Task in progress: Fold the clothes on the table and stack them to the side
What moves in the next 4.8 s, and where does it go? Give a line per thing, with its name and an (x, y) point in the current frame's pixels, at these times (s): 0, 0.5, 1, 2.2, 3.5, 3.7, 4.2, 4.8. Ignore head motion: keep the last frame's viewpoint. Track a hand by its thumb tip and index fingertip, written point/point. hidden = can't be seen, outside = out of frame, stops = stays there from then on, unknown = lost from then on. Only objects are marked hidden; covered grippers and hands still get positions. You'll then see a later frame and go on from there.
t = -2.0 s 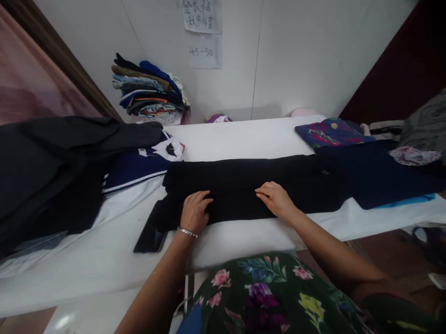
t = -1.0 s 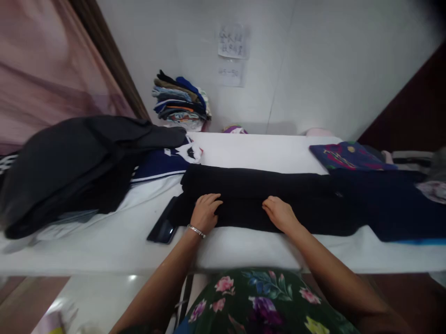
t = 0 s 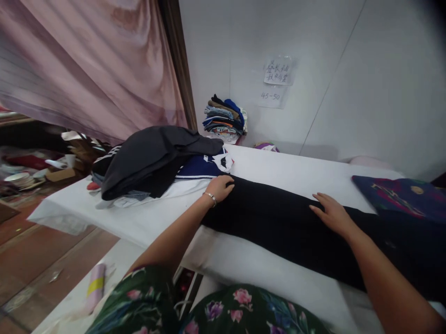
left hand: (232, 186)/(234, 183) (236, 184)/(234, 181) (238, 177)/(236, 176) (246, 191)/(246, 184) (219, 202)/(211, 197) (218, 202)/(211, 202) (215, 198)/(210, 196) (209, 203)/(207, 203)
right hand: (312, 207)/(312, 198) (312, 209)/(316, 209) (311, 205)/(317, 209) (352, 216)/(355, 209) (323, 238)/(326, 231) (322, 238)/(325, 232) (323, 241)/(321, 233) (324, 243)/(322, 238)

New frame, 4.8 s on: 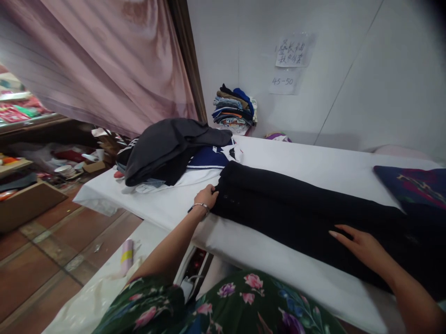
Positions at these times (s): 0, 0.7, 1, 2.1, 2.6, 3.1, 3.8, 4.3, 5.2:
left hand: (217, 192)/(215, 192) (217, 191)/(215, 192) (233, 189)/(230, 182) (249, 199)/(247, 186) (251, 199)/(248, 186) (250, 198)/(246, 185) (255, 199)/(249, 186) (251, 196)/(248, 186) (249, 200)/(245, 188)
right hand: (333, 233)/(332, 229) (310, 244)/(308, 223) (302, 241)/(302, 222) (385, 257)/(388, 244) (340, 201)/(350, 190) (351, 202)/(363, 200) (302, 198)/(306, 183) (285, 204)/(290, 193) (287, 205)/(290, 194)

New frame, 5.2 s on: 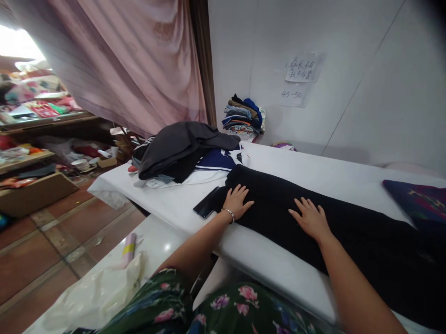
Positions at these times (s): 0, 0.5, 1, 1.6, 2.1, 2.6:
left hand: (253, 202)/(250, 191) (235, 178)/(227, 179) (238, 180)/(230, 178) (238, 178)/(231, 174) (238, 177)/(232, 177) (241, 166)/(234, 161)
right hand: (291, 211)/(295, 201) (290, 211)/(293, 200) (290, 210)/(293, 200) (289, 210)/(292, 200) (287, 206)/(291, 196) (285, 199)/(290, 189)

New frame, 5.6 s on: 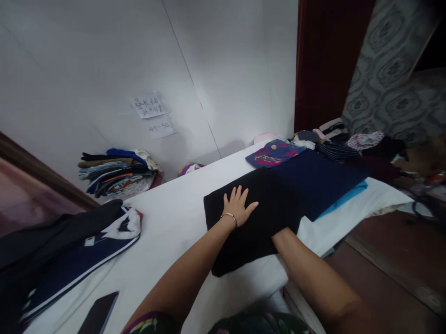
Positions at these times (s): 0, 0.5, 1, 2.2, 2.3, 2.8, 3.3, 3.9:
black trousers: (252, 218) (252, 218) (247, 220) (244, 226) (244, 226) (248, 219) (221, 229) (210, 238)

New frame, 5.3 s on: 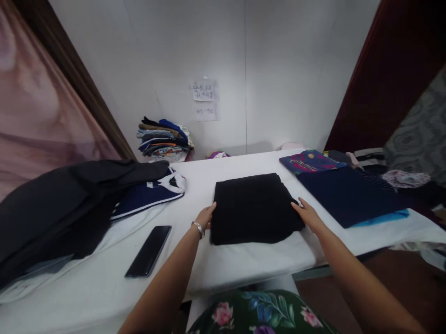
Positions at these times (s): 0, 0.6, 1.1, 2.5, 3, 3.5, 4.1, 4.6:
black trousers: (254, 210) (243, 209) (242, 212) (236, 212) (237, 207) (248, 199) (336, 173) (346, 186)
left hand: (218, 202)/(217, 207) (215, 207)/(211, 209) (229, 188)/(222, 183) (209, 206)/(207, 208) unknown
right hand: (290, 201)/(296, 197) (274, 205)/(277, 194) (242, 183)/(246, 175) (284, 203)/(288, 198) (275, 206)/(281, 194) (291, 197)/(297, 177) (387, 169)/(391, 150) (391, 184)/(393, 177)

